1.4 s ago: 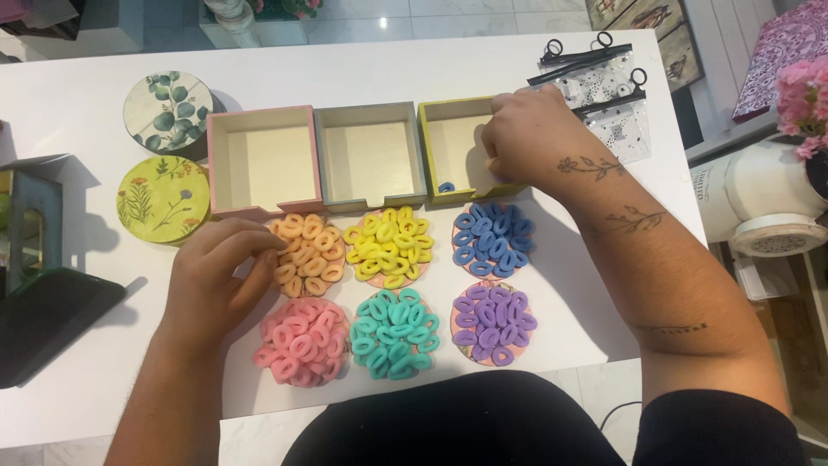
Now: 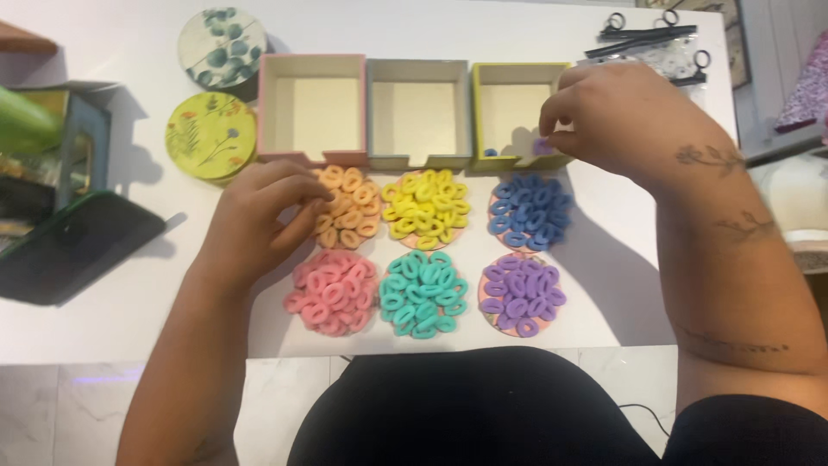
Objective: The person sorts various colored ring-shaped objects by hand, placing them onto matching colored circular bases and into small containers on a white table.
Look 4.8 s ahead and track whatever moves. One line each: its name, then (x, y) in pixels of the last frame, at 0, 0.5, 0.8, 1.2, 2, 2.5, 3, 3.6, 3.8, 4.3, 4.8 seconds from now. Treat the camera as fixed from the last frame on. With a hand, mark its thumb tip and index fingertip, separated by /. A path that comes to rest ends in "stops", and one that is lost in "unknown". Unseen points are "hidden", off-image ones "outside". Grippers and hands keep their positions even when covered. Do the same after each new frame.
purple hair tie ring: (542, 146) (533, 129) (528, 119) hidden hidden hidden hidden hidden hidden hidden hidden
blue hair tie ring: (490, 153) (490, 153) (490, 153) (490, 153) (490, 153) hidden hidden (492, 156) (489, 149) (552, 197) hidden
left hand: (318, 199)/(325, 199) (308, 188)/(314, 185) (311, 190)/(319, 192) (313, 193)/(322, 195) (319, 198)/(326, 199) (318, 195)/(323, 196) (316, 193)/(321, 194) (314, 192)/(320, 194) (316, 191)/(321, 193) (321, 193)/(325, 194) (324, 189)/(331, 192)
right hand: (543, 139)/(545, 142) (543, 157)/(550, 147) (528, 123)/(532, 123) (549, 261)/(527, 251) (537, 179)/(528, 171) (478, 132)/(497, 158) (493, 150)/(489, 136) (500, 166)/(489, 147) (496, 158)/(487, 145) (557, 202)/(553, 186) (561, 213)/(558, 201)

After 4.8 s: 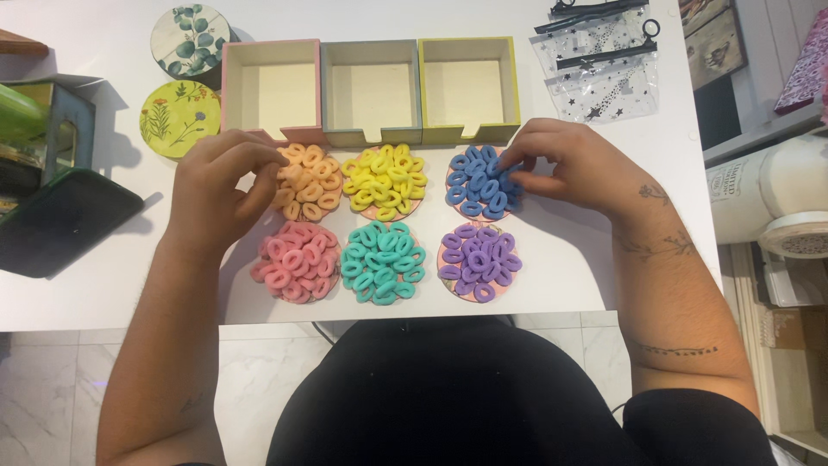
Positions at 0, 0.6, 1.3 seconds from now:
left hand: (276, 159)/(282, 162) (248, 240)/(267, 227) (373, 345)/(378, 314)
right hand: (508, 177)/(506, 166) (526, 163)/(505, 154) (569, 271)/(545, 259)

